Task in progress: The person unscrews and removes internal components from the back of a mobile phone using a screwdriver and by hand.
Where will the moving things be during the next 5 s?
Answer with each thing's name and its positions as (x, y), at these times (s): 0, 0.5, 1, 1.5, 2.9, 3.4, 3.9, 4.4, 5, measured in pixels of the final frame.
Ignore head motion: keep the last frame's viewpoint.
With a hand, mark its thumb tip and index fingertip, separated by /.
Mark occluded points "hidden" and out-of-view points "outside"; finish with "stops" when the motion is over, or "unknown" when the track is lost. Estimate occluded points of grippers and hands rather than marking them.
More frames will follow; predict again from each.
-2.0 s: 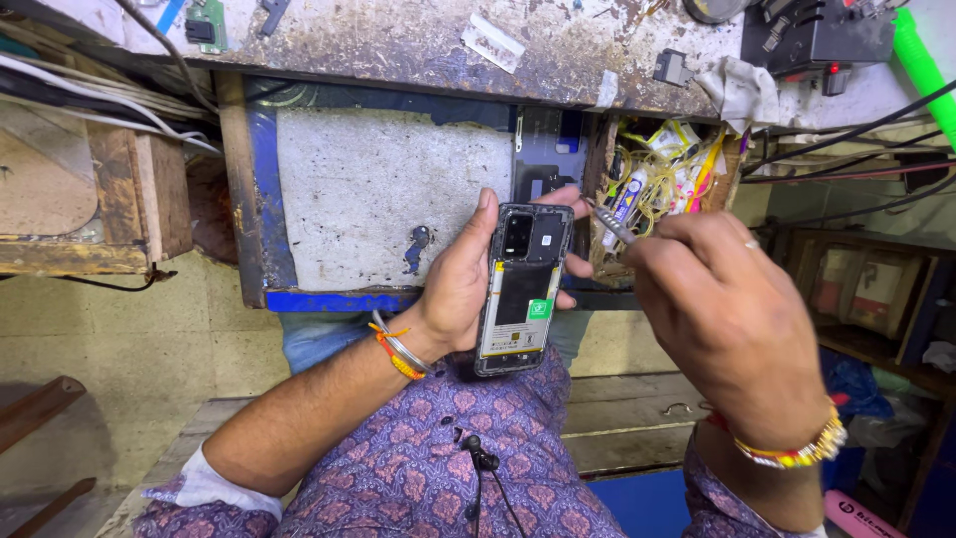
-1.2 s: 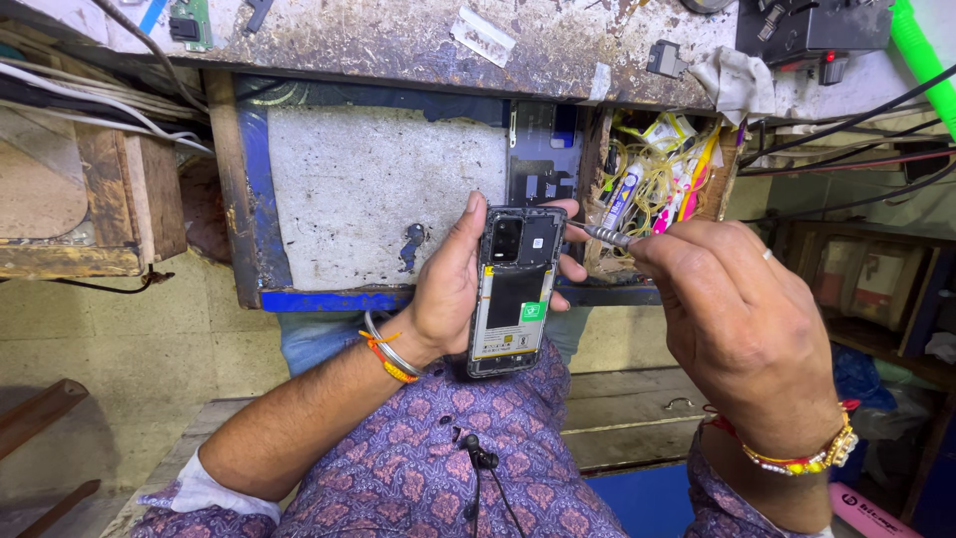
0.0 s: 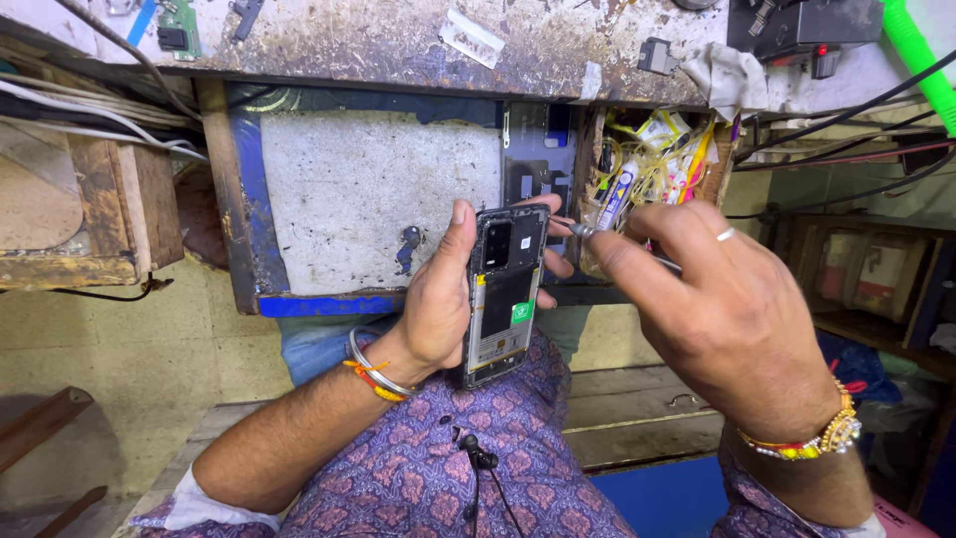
silver precision screwdriver: (609, 242) (610, 236) (639, 240) (614, 247) (607, 238) (603, 237) (606, 243) (607, 239) (607, 251)
left hand: (458, 200)/(555, 200) (460, 199)/(556, 199) (445, 188)/(557, 199) (451, 195)/(563, 208) (453, 204)/(549, 208) (448, 202)/(550, 202) (454, 202)/(553, 204) (458, 207)/(554, 209) (470, 227)/(556, 217)
right hand: (638, 274)/(605, 236) (651, 278)/(613, 246) (660, 260)/(666, 244) (639, 276)/(638, 255) (589, 266)/(629, 225) (615, 258)/(618, 228) (633, 275)/(604, 246) (611, 263)/(613, 214) (563, 234)/(582, 222)

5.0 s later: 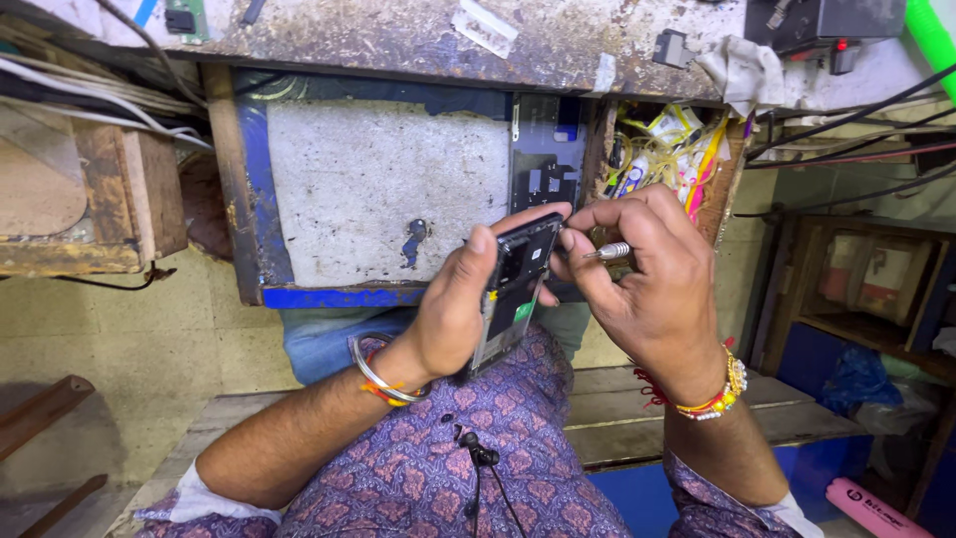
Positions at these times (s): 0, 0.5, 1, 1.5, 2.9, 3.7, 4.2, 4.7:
smartphone with back cover removed: (515, 290) (530, 279) (463, 294) (471, 291) (489, 248) (437, 269) (419, 290) (408, 304)
silver precision screwdriver: (612, 251) (599, 263) (577, 203) (585, 248) (541, 246) (544, 195) hidden hidden
left hand: (475, 226)/(560, 217) (514, 317)/(543, 241) (395, 198)/(506, 197) (409, 195)/(525, 200) (464, 271)/(496, 189) (369, 189)/(461, 166) (342, 212)/(446, 189) (331, 224)/(438, 199)
right hand: (568, 234)/(587, 222) (561, 255)/(573, 247) (575, 200)/(579, 175) (595, 246)/(601, 231) (504, 271)/(510, 262) (546, 204)/(554, 188) unknown

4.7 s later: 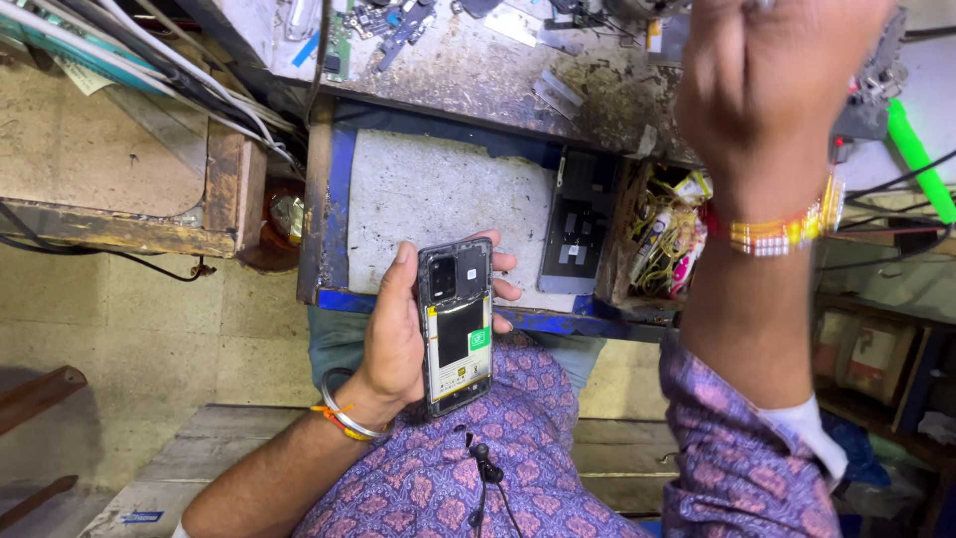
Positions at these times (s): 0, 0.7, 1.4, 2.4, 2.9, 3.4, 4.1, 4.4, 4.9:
smartphone with back cover removed: (456, 324) (483, 299) (499, 301) (512, 310) (512, 334) (521, 330) (485, 322) (478, 331) (475, 324)
silver precision screwdriver: hidden (695, 246) (565, 388) (549, 362) (690, 296) (713, 287) hidden hidden hidden
left hand: (402, 244)/(494, 235) (432, 215)/(536, 232) (461, 240)/(544, 240) (491, 278)/(531, 245) (479, 267)/(568, 291) (487, 257)/(575, 263) (448, 247)/(531, 263) (447, 258)/(524, 271) (447, 256)/(518, 267)
right hand: (740, 14)/(708, 39) (642, 247)/(663, 213) (532, 295)/(546, 274) (517, 299)/(540, 297) (633, 306)/(666, 258) (680, 323)/(699, 311) (685, 247)/(695, 237) (571, 105)/(590, 95) (637, 187)/(642, 176)

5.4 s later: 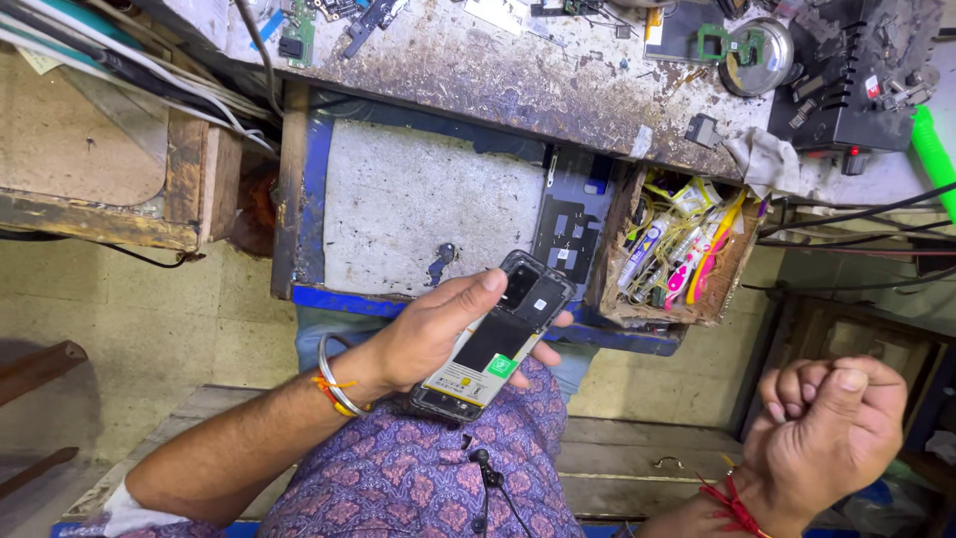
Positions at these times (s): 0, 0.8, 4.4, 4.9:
smartphone with back cover removed: (491, 338) (491, 366) (437, 248) (435, 245)
left hand: (490, 274)/(551, 296) (494, 286)/(568, 309) (493, 320)/(498, 231) (486, 318)/(495, 226)
right hand: (850, 371)/(838, 379) (690, 343)/(723, 322) unknown

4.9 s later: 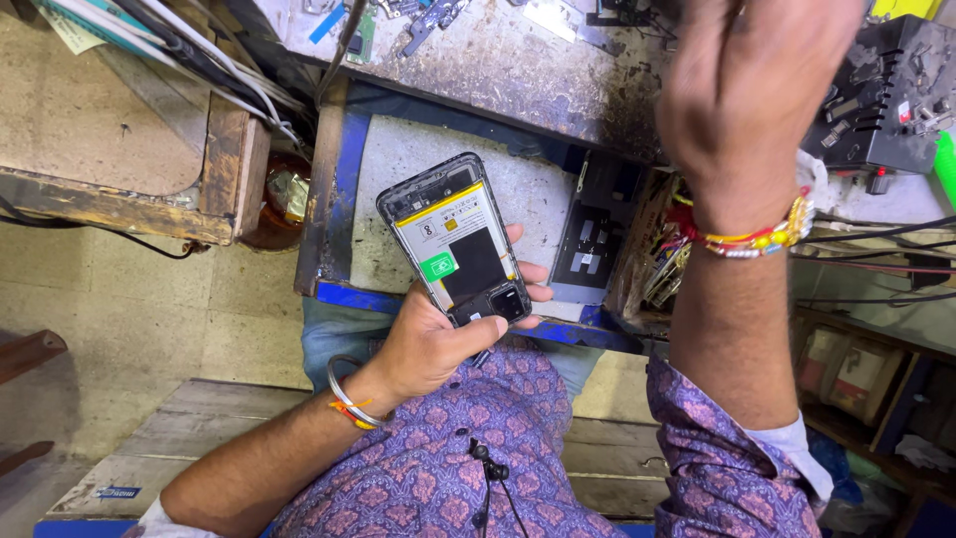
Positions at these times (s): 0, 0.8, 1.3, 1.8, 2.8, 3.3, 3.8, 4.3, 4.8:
smartphone with back cover removed: (456, 247) (450, 225) (462, 230) (466, 240) (456, 249) (464, 256) (464, 249) (471, 235) (483, 235)
small metal prying blade: hidden hidden (569, 292) (564, 289) (553, 301) (553, 309) (551, 304) (554, 294) (593, 296)
left hand: (505, 320)/(515, 229) (506, 308)/(516, 208) (531, 317)/(535, 212) (537, 321)/(544, 218) (538, 334)/(547, 242) (535, 343)/(553, 251) (535, 345)/(551, 247) (524, 315)/(545, 231) (520, 284)/(544, 214)
right hand: (722, 6)/outside (709, 180)/(702, 178) (574, 301)/(592, 288) (569, 297)/(587, 290) (565, 308)/(572, 289) (565, 313)/(564, 295) (564, 309)/(560, 292) (568, 305)/(567, 284) (603, 300)/(610, 293)

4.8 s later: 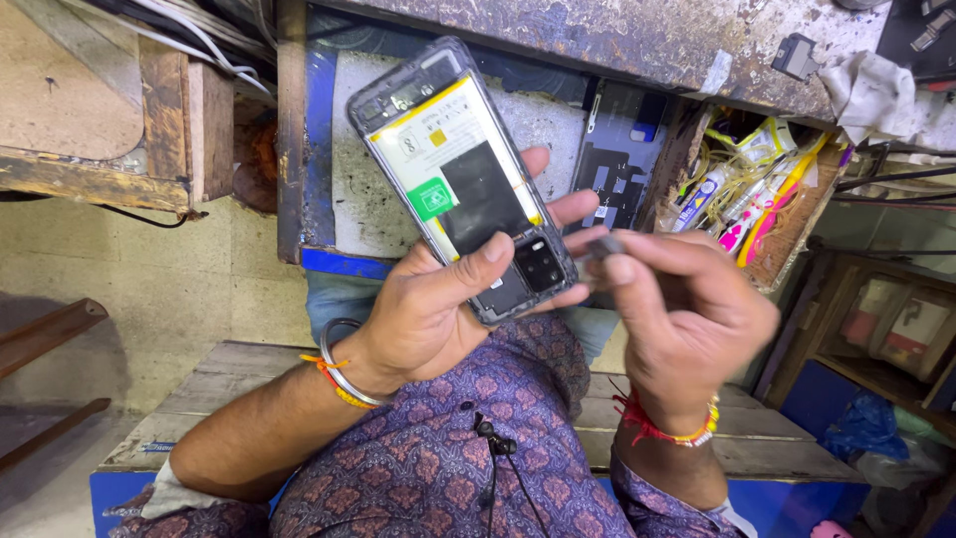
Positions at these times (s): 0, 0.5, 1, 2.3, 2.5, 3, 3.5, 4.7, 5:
smartphone with back cover removed: (460, 182) (462, 186) (438, 261) (531, 300) (532, 294) (530, 302) (533, 312) (525, 335) (519, 342)
small metal prying blade: (600, 250) (633, 271) (775, 278) (567, 260) (567, 259) (568, 264) (578, 270) (551, 273) (545, 274)
left hand: (504, 239)/(538, 153) (515, 256)/(534, 148) (452, 279)/(449, 248) (554, 302)/(566, 234) (555, 300)/(564, 227) (551, 311)/(570, 244) (558, 324)/(580, 256) (554, 320)/(569, 249) (546, 333)/(556, 272)
right hand: (612, 255)/(621, 246) (646, 273)/(658, 271) (781, 298)/(789, 293) (572, 263)/(597, 259) (565, 263)/(589, 265) (571, 274)/(594, 250) (577, 272)/(601, 255) (561, 268)/(581, 254) (561, 280)/(567, 256)

